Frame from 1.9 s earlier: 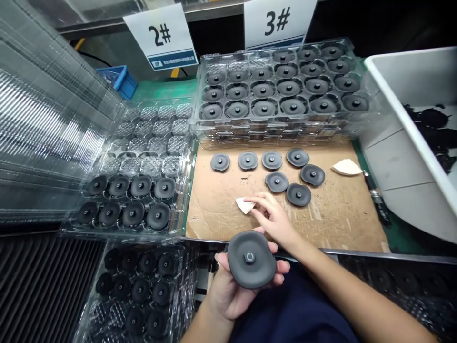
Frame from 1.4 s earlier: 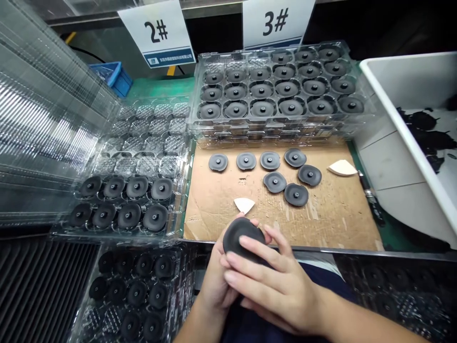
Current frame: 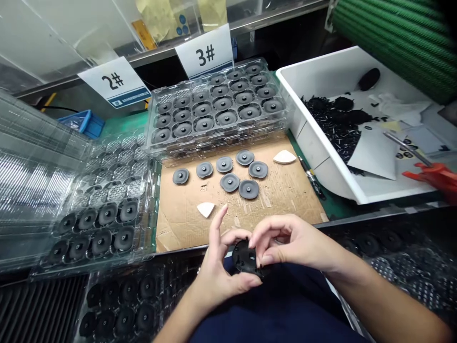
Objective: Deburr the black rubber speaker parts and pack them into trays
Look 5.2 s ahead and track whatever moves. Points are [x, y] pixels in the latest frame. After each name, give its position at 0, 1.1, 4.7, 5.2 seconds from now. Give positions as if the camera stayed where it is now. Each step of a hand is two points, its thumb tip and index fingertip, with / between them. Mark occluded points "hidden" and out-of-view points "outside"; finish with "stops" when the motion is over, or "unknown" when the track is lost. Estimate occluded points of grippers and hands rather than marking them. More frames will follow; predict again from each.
black rubber speaker part: [246, 259] [277, 266] hidden hidden
black rubber speaker part: hidden hidden [304, 65] [200, 218]
left hand: [258, 282]/[222, 207] [276, 288]/[280, 249] [192, 215]/[193, 212] [192, 242]/[193, 205]
right hand: [259, 267]/[250, 250] [290, 255]/[279, 258] [297, 65]/[300, 68] [203, 208]/[213, 225]

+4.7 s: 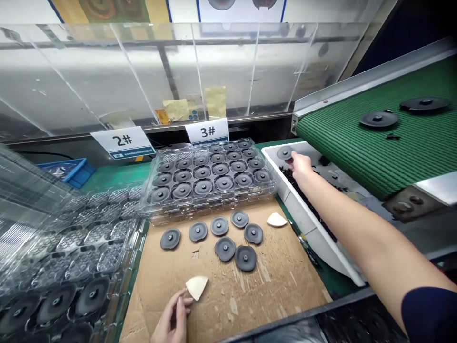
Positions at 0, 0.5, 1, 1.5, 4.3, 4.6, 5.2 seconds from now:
black rubber speaker part: [285, 152] [204, 315] [138, 342] [149, 328] outside [217, 330] [190, 337]
white wedge-shaped sponge: [196, 287] [196, 287] [198, 292] [204, 297] hidden [242, 289] [243, 290]
left hand: [186, 300]/[184, 292] outside/[193, 290] outside/[136, 322] outside/[145, 307] [209, 339]/[222, 297] [193, 340]/[219, 300] outside/[186, 308]
right hand: [280, 153]/[282, 153] [209, 302]/[218, 326] [191, 301]/[190, 289] [195, 303]/[189, 297] [217, 312]/[200, 320] [246, 291]/[238, 277] [241, 296]/[236, 285]

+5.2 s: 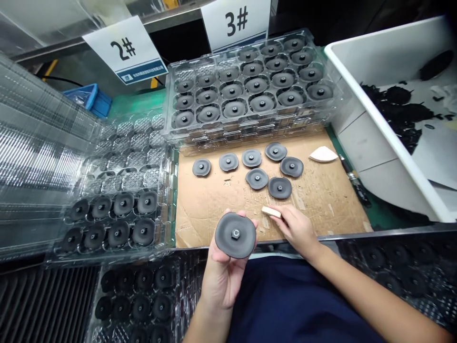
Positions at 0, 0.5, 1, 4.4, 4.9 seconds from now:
black rubber speaker part: [236, 235] [229, 237] [250, 224] [256, 230] [262, 239]
white wedge-shaped sponge: [271, 212] [247, 253] [288, 222] [264, 249] [268, 222]
left hand: [219, 252]/[227, 216] [223, 260]/[218, 216] [239, 238]/[240, 207] [258, 241]/[248, 202] [253, 259]/[251, 211]
right hand: [273, 215]/[267, 207] [259, 262]/[235, 262] [290, 216]/[279, 215] [276, 245]/[255, 248] [290, 229]/[268, 228]

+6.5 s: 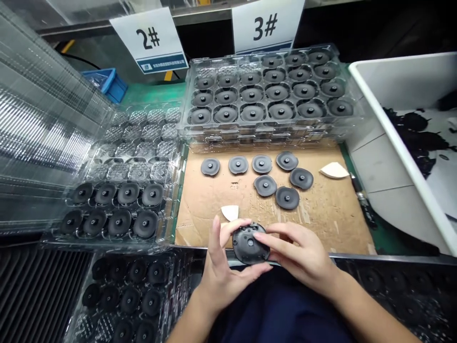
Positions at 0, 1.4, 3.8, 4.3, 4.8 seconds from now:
black rubber speaker part: [251, 244] [321, 278] hidden hidden hidden
black rubber speaker part: hidden hidden hidden [304, 241] [191, 225]
left hand: [262, 263]/[218, 216] [336, 325]/[294, 225] unknown
right hand: [272, 251]/[256, 236] [342, 301]/[327, 282] outside [295, 235]/[276, 209] [220, 233]/[217, 203]

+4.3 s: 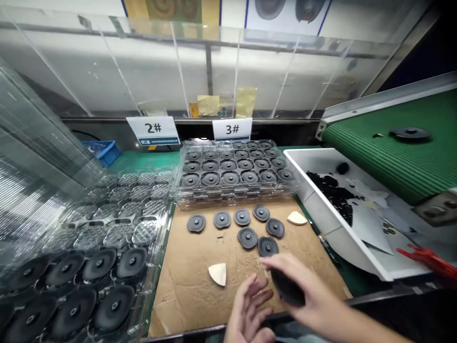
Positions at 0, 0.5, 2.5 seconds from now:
black rubber speaker part: [287, 285] [184, 290] [280, 321]
left hand: [263, 335]/[254, 277] [183, 303]/[185, 277] [274, 335]/[274, 291]
right hand: [281, 283]/[261, 258] [213, 299]/[209, 261] [286, 286]/[270, 293]

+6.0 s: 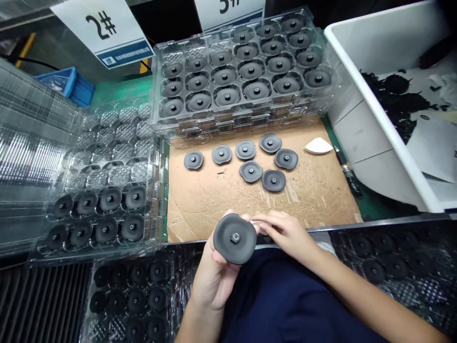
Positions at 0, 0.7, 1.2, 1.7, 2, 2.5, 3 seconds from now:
black rubber speaker part: [235, 238] [240, 233] [243, 258] [242, 255] [235, 261] [240, 232] hidden
white wedge-shaped sponge: [256, 226] [258, 215] [261, 203] [243, 228] [265, 222] [298, 214] hidden
left hand: [216, 251]/[230, 215] [246, 247]/[244, 217] [223, 270]/[241, 224] [222, 267]/[247, 226] [221, 261]/[238, 225] [239, 252]/[231, 210] unknown
right hand: [262, 221]/[252, 218] [256, 252]/[232, 244] [270, 204]/[250, 200] [269, 238]/[242, 228] [245, 238]/[222, 233] [290, 220]/[275, 200] [264, 253]/[238, 244]

